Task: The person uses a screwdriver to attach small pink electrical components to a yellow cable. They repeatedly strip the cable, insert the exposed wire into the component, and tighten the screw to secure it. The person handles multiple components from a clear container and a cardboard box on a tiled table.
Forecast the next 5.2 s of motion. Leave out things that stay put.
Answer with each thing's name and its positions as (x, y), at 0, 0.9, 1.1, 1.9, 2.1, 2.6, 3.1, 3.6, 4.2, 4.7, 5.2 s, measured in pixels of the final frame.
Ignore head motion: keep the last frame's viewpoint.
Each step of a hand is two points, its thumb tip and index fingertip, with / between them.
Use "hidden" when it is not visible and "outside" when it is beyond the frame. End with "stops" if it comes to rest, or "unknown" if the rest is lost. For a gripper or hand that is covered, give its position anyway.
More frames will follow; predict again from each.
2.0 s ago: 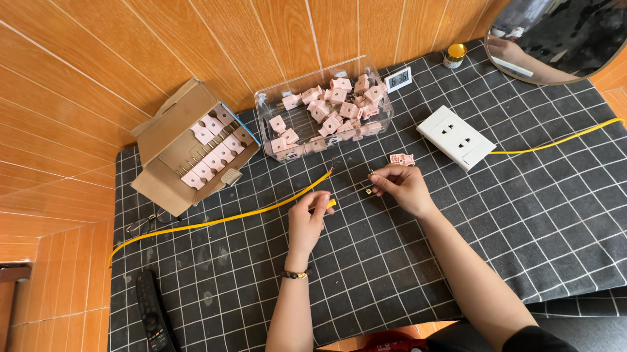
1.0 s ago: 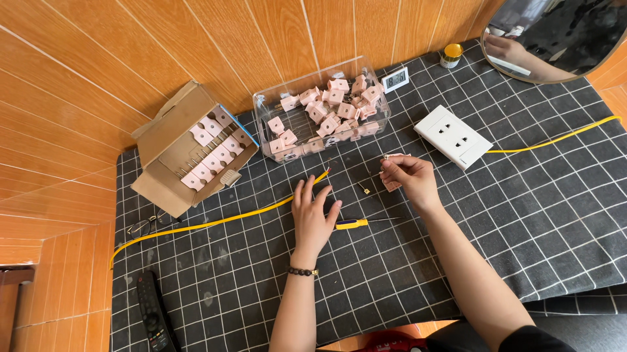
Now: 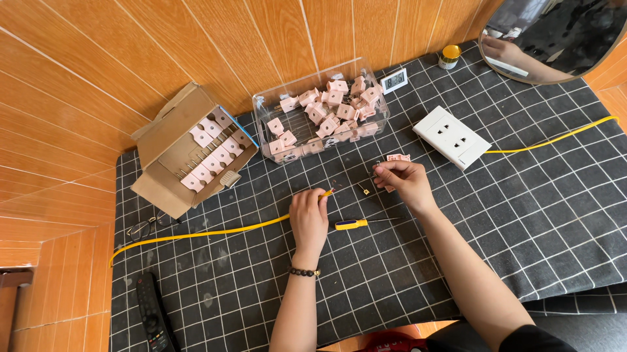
yellow and black screwdriver: (361, 223) (361, 223) (361, 223) (361, 223) (361, 223) (329, 201) (329, 203) (332, 201) (327, 204) (328, 204) (328, 199)
yellow cable with stripped end: (225, 232) (234, 233) (234, 234) (237, 235) (241, 230) stops
metal plug prong: (375, 168) (365, 190) (363, 195) (364, 190) (374, 180) (376, 177) (373, 177) stops
left hand: (326, 198)/(324, 193) (354, 210)/(354, 205) (355, 211)/(354, 206) (358, 215)/(356, 202) (361, 227)/(353, 214) (328, 209)/(328, 199) (324, 206)/(328, 197) (330, 204)/(332, 195) (325, 204)/(326, 198) (323, 202)/(328, 208) (329, 199)/(330, 193)
right hand: (377, 168)/(376, 166) (368, 185)/(364, 180) (366, 190)/(362, 185) (366, 184)/(363, 182) (379, 171)/(375, 169) (379, 169)/(377, 167) (374, 174)/(372, 171) (370, 179)/(369, 174) stops

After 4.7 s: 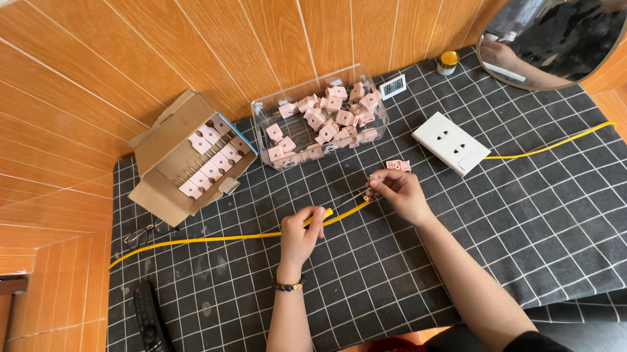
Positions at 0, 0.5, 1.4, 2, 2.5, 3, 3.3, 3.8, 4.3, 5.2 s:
yellow and black screwdriver: (327, 212) (327, 207) (326, 205) (325, 206) (326, 206) (326, 205) (328, 206) (309, 200) stops
metal plug prong: (369, 183) (369, 184) (367, 185) (367, 183) (367, 184) (368, 182) (368, 183) (370, 178) (364, 177) (362, 171)
metal plug prong: (365, 197) (365, 197) (365, 197) (365, 197) (365, 197) (365, 197) (365, 197) (365, 197) (366, 192) (368, 182)
left hand: (322, 210)/(328, 216) (328, 207)/(329, 201) (323, 205)/(322, 193) (316, 205)/(314, 189) (315, 206)/(313, 191) (318, 205)/(316, 191) (325, 209)/(332, 199) (308, 202)/(307, 192) (345, 213)/(346, 206) (349, 213)/(350, 204)
right hand: (370, 183)/(368, 179) (369, 183)/(367, 178) (367, 183)/(366, 178) (367, 182)/(366, 177) (368, 182)/(367, 178) (368, 181)/(367, 176) (368, 184)/(367, 179) (368, 181)/(367, 178) (376, 171)/(369, 173) (373, 176)/(372, 175)

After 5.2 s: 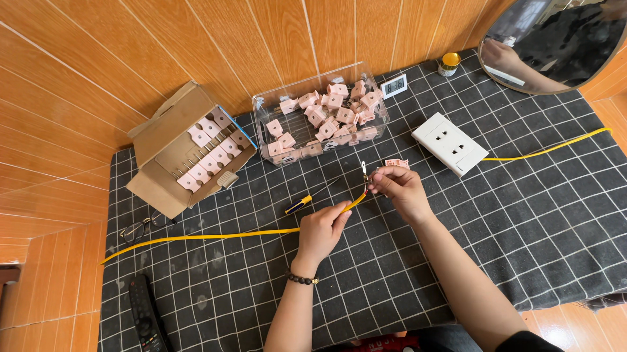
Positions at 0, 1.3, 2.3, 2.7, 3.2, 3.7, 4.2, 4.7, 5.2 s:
yellow and black screwdriver: (308, 198) (308, 198) (305, 198) (324, 205) (325, 207) (329, 208) (333, 208) (322, 202) (324, 206)
left hand: (350, 211)/(351, 202) (349, 221)/(351, 215) (304, 205)/(304, 193) (325, 208)/(323, 200) (327, 209)/(325, 203) (330, 208)/(331, 204) (336, 209)/(335, 200) (323, 205)/(319, 196) (322, 205)/(323, 201)

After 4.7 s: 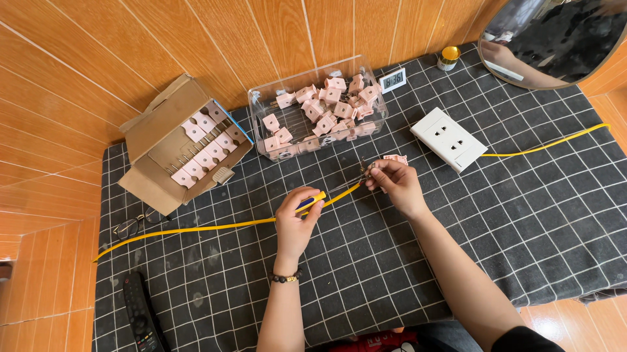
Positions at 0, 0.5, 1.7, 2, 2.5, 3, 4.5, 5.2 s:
yellow and black screwdriver: (320, 197) (322, 200) (326, 199) (325, 200) (328, 197) (330, 198) (304, 190) (304, 190)
pink plug shell half with ribbed interior: (395, 158) (395, 158) (395, 158) (395, 158) (395, 158) (395, 158) (393, 160) (374, 165)
left hand: (321, 200)/(317, 191) (320, 199)/(322, 196) (323, 199)/(323, 195) (321, 197)/(323, 195) (325, 199)/(330, 195) (326, 201)/(333, 194) (341, 204)/(342, 194) (339, 201)/(347, 188)
right hand: (371, 170)/(368, 168) (371, 169)/(368, 167) (369, 173)/(366, 170) (369, 174)/(365, 170) (369, 173)/(366, 169) (370, 173)/(367, 170) (392, 163)/(400, 149) (369, 173)/(366, 160)

